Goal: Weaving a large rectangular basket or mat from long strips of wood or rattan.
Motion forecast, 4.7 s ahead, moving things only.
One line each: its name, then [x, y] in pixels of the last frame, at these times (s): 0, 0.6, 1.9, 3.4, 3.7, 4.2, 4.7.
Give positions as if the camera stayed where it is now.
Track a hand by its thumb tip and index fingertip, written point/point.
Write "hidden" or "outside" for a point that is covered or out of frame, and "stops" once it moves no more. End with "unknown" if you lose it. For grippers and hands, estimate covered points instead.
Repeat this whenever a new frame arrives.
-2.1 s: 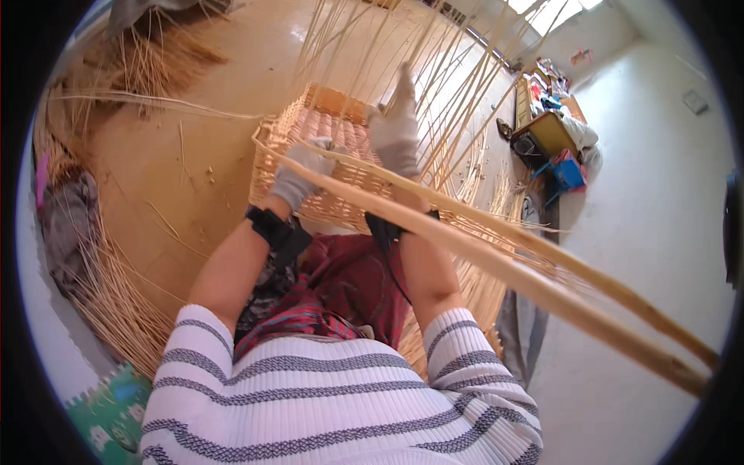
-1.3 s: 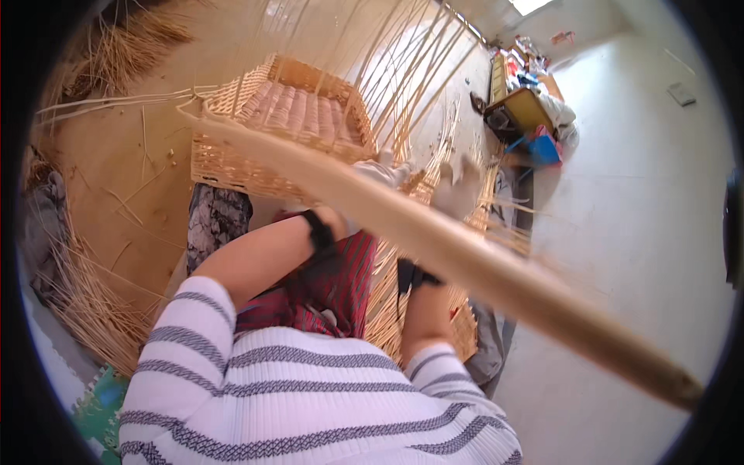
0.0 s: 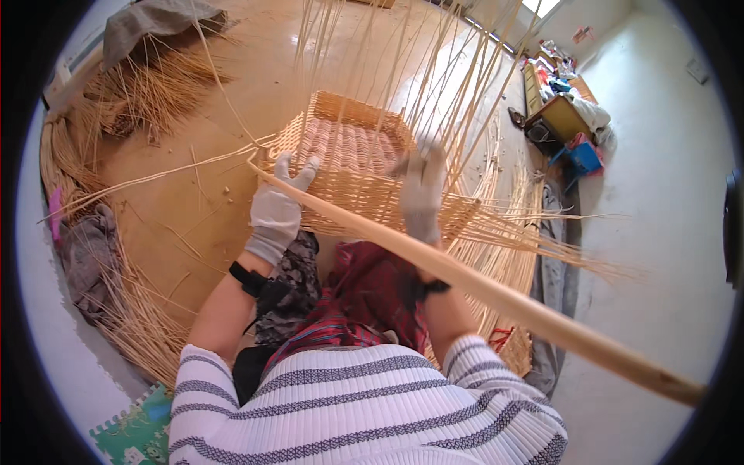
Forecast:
rectangular wicker basket: [360, 169] [363, 176] [367, 179] [368, 173] [370, 171] [374, 175] [367, 172]
long wicker strand: [465, 279] [465, 279] [465, 279] [359, 256] [368, 297] [336, 71] [414, 177]
long wicker strand: [221, 87] [221, 87] [221, 87] [221, 87] [222, 63] [227, 31] [192, 62]
left hand: [300, 190]/[319, 151] [358, 206]/[383, 171] [406, 206]/[435, 173] [264, 158]/[272, 145] [273, 164]/[286, 149] [284, 158]/[281, 153] [288, 169]/[285, 150]
right hand: [402, 152]/[417, 131] [428, 157]/[445, 128] [468, 150]/[465, 135] [263, 216]/[264, 209] [269, 228]/[265, 218] [317, 99]/[326, 72] [396, 186]/[396, 183]

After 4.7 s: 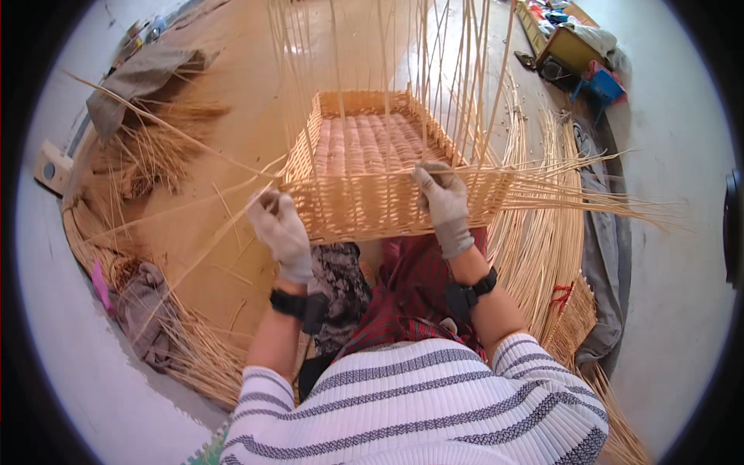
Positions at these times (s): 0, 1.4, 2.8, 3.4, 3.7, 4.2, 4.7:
long wicker strand: [424, 169] [504, 174] hidden hidden hidden hidden hidden
long wicker strand: [169, 126] hidden [164, 229] [333, 137] [449, 130] [350, 169] [379, 167]
left hand: [301, 189]/[291, 173] [478, 187]/[492, 166] [284, 203]/[275, 193] [289, 163]/[287, 154] [314, 189]/[294, 172] [303, 193]/[284, 184] [337, 177]/[337, 143]
right hand: [416, 173]/[416, 169] [517, 164]/[524, 147] [210, 220]/[223, 220] [340, 138]/[331, 129] [419, 150]/[398, 150] [379, 147]/[356, 156] [374, 138]/[368, 128]

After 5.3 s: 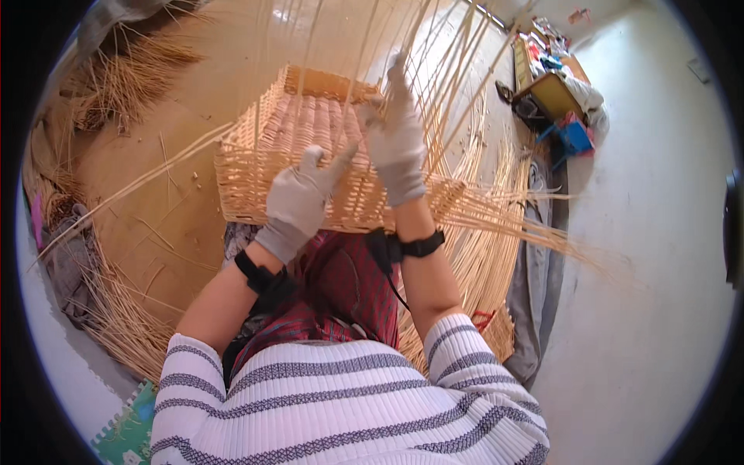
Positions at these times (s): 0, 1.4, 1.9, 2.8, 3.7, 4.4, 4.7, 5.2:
rectangular wicker basket: [320, 153] [327, 148] [320, 146] [313, 150] [328, 150] [307, 151] [319, 151] [338, 155]
long wicker strand: [134, 186] [128, 182] [217, 154] [346, 132] hidden hidden hidden hidden
long wicker strand: [134, 181] [134, 181] [134, 181] [134, 181] [214, 154] [290, 111] [394, 172] hidden
left hand: [326, 187]/[353, 153] [226, 165]/[228, 145] [230, 143]/[240, 146] [304, 185]/[311, 144] [232, 154]/[200, 120] [267, 138]/[235, 134] [259, 136]/[244, 117] [338, 159]/[343, 149]
right hand: [389, 130]/[404, 94] [184, 195]/[175, 162] [257, 192]/[247, 176] [368, 124]/[387, 90] [281, 200]/[285, 168] [328, 87]/[348, 56] [386, 175]/[390, 169] [384, 179]/[390, 163]

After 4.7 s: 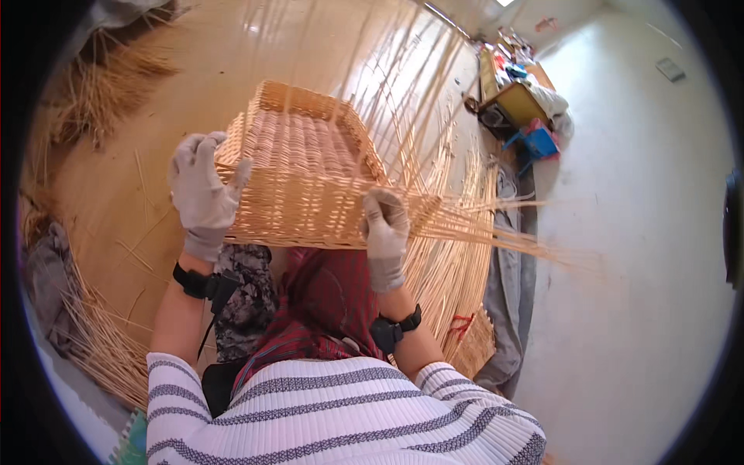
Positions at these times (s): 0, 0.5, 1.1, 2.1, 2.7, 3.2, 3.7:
rectangular wicker basket: [308, 171] [325, 175] [324, 189] [317, 182] [357, 250] [312, 188] [317, 192]
blue tape measure: hidden hidden hidden [387, 333] [393, 326] [388, 307] [427, 225]
left hand: [250, 157]/[236, 138] [325, 178]/[329, 169] [327, 156]/[331, 148] [285, 235]/[289, 234] [384, 312]/[379, 310] [418, 167]/[411, 160] [398, 184]/[419, 172]
right hand: [369, 193]/[372, 187] [369, 196]/[375, 182] [334, 298]/[327, 279] [374, 342]/[371, 329] [383, 318]/[390, 292] [394, 294]/[383, 293] [455, 204]/[451, 187]

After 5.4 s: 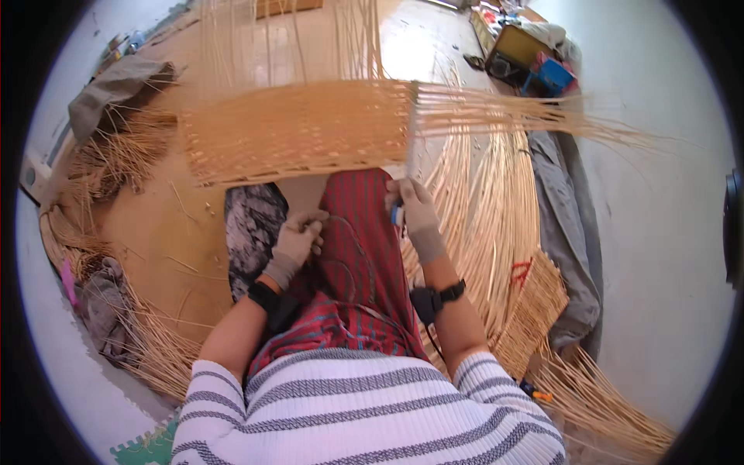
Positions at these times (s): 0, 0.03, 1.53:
rectangular wicker basket: [300, 131] [300, 131] [315, 154]
left hand: [315, 219]/[323, 210] [315, 220]/[322, 211] [217, 143]/[210, 133]

